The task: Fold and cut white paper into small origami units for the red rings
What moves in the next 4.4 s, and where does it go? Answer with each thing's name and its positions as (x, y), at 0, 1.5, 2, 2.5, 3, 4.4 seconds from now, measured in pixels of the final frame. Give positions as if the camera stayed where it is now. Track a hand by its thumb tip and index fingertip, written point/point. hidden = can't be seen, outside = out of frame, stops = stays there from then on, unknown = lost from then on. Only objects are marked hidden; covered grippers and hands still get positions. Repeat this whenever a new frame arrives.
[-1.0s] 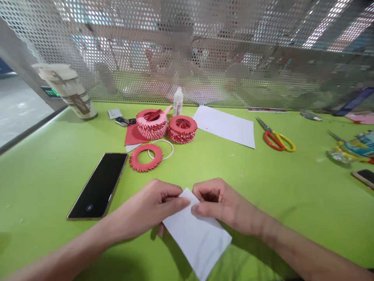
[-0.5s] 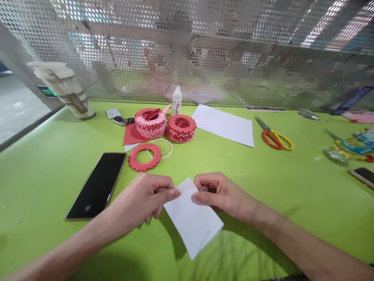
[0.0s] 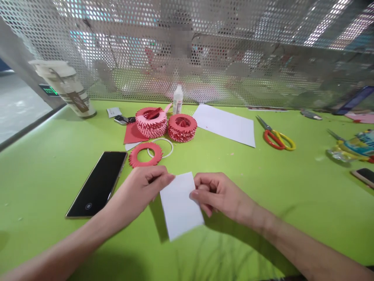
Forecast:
white paper sheet: (181, 205) (185, 188) (180, 187) (180, 186) (176, 174) hidden
small red paper piece: (152, 113) (152, 113) (152, 113) (151, 114) (164, 112) (182, 178)
left hand: (176, 175)/(157, 191) (184, 182)/(185, 187) (181, 178)/(179, 190) (178, 178)/(179, 189) (173, 167)/(175, 173) (179, 174)/(180, 167)
right hand: (186, 194)/(195, 201) (190, 182)/(186, 178) (172, 113)/(164, 116) (160, 112)/(160, 113) (158, 109)/(163, 118) (188, 164)/(189, 169)

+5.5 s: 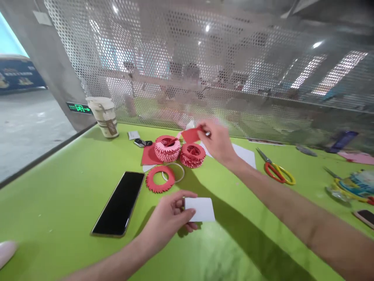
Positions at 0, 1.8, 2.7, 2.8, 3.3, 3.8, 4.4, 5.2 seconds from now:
small red paper piece: (192, 135) (167, 144) (169, 142) stops
left hand: (200, 209)/(197, 200) (199, 211)/(199, 203) (195, 198)/(191, 188) (190, 195)/(187, 189) (194, 227)/(206, 207) (196, 225)/(209, 207) (197, 224)/(207, 208) (194, 227)/(206, 207)
right hand: (199, 134)/(195, 133) (163, 141)/(170, 145) (205, 195)/(205, 202) (203, 204)/(202, 205) (211, 208)/(206, 208) (208, 210)/(201, 203) (213, 215)/(205, 207) (213, 215)/(205, 203)

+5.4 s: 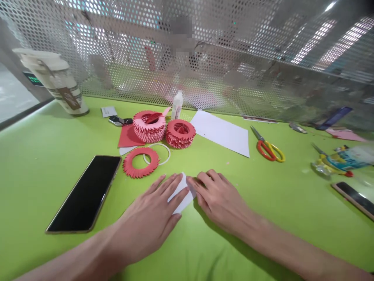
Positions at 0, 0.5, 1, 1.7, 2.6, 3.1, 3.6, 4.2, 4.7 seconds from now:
white paper sheet: (182, 194) (179, 197) (180, 197) (180, 194) (185, 219) (175, 219) (190, 224) (189, 220) (188, 213)
left hand: (177, 213)/(191, 188) (175, 228)/(183, 188) (177, 211)/(184, 186) (179, 211)/(180, 169) (192, 205)/(180, 212) (187, 200)/(177, 203) (196, 246)/(182, 219) (169, 195)/(168, 165) (157, 195)/(177, 178)
right hand: (196, 191)/(188, 180) (203, 195)/(192, 188) (183, 206)/(186, 195) (190, 212)/(185, 181) (193, 187)/(190, 179) (179, 221)/(192, 215) outside/(189, 232) (199, 203)/(197, 181) (199, 187)/(196, 181)

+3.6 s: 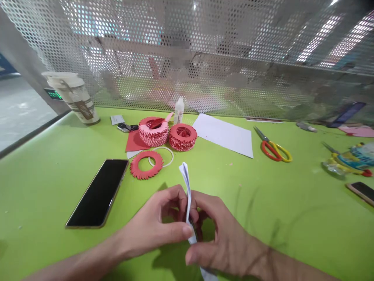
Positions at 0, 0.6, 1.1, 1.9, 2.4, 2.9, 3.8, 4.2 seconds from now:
white paper sheet: (191, 219) (191, 217) (192, 213) (179, 210) (183, 211) (184, 211) (182, 216) (183, 220)
left hand: (196, 237)/(183, 215) (172, 194)/(171, 167) (162, 195)/(180, 179) (170, 168)/(174, 158) (194, 213)/(187, 179) (193, 214)/(186, 178) (186, 196)/(185, 174) (187, 196)/(185, 174)
right hand: (182, 269)/(191, 227) (201, 201)/(198, 181) (202, 187)/(199, 182) (190, 201)/(184, 202) (190, 203)/(185, 184) (186, 183)/(188, 173) (188, 164)/(185, 169) (191, 171)/(187, 175)

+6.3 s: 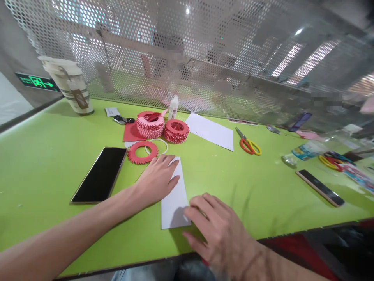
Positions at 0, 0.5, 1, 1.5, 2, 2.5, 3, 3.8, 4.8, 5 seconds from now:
white paper sheet: (175, 197) (178, 190) (195, 182) (188, 185) (185, 192) (188, 199) (187, 196) stops
left hand: (177, 174)/(178, 162) (176, 160)/(180, 157) (193, 198)/(198, 189) (190, 204)/(178, 204) (190, 205)/(197, 179) (178, 180)/(175, 171) (179, 179)/(177, 166) (180, 179)/(177, 166) (175, 177)/(177, 162) (176, 177)/(177, 163)

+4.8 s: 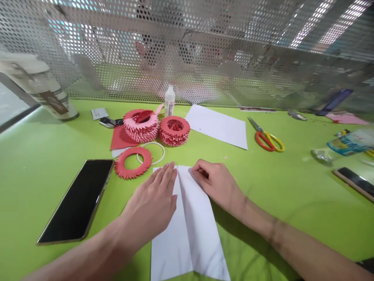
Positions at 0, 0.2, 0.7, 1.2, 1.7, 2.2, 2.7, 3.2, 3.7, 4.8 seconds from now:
white paper sheet: (186, 217) (186, 218) (186, 218) (188, 216) (188, 216) (188, 216) (188, 217) (187, 208) stops
left hand: (174, 192)/(176, 171) (174, 192)/(176, 171) (174, 193)/(177, 171) (176, 197)/(174, 174) (175, 197)/(174, 173) (176, 197)/(174, 174) (175, 198)/(174, 174) (172, 196)/(177, 178) (170, 202)/(176, 179) (182, 214)/(180, 189)
right hand: (193, 171)/(194, 178) (193, 171)/(194, 178) (194, 170)/(195, 175) (194, 173)/(193, 178) (194, 176)/(193, 181) (194, 177)/(194, 182) (195, 177)/(197, 182) (196, 173)/(195, 170) (196, 176)/(196, 178) (202, 187)/(200, 190)

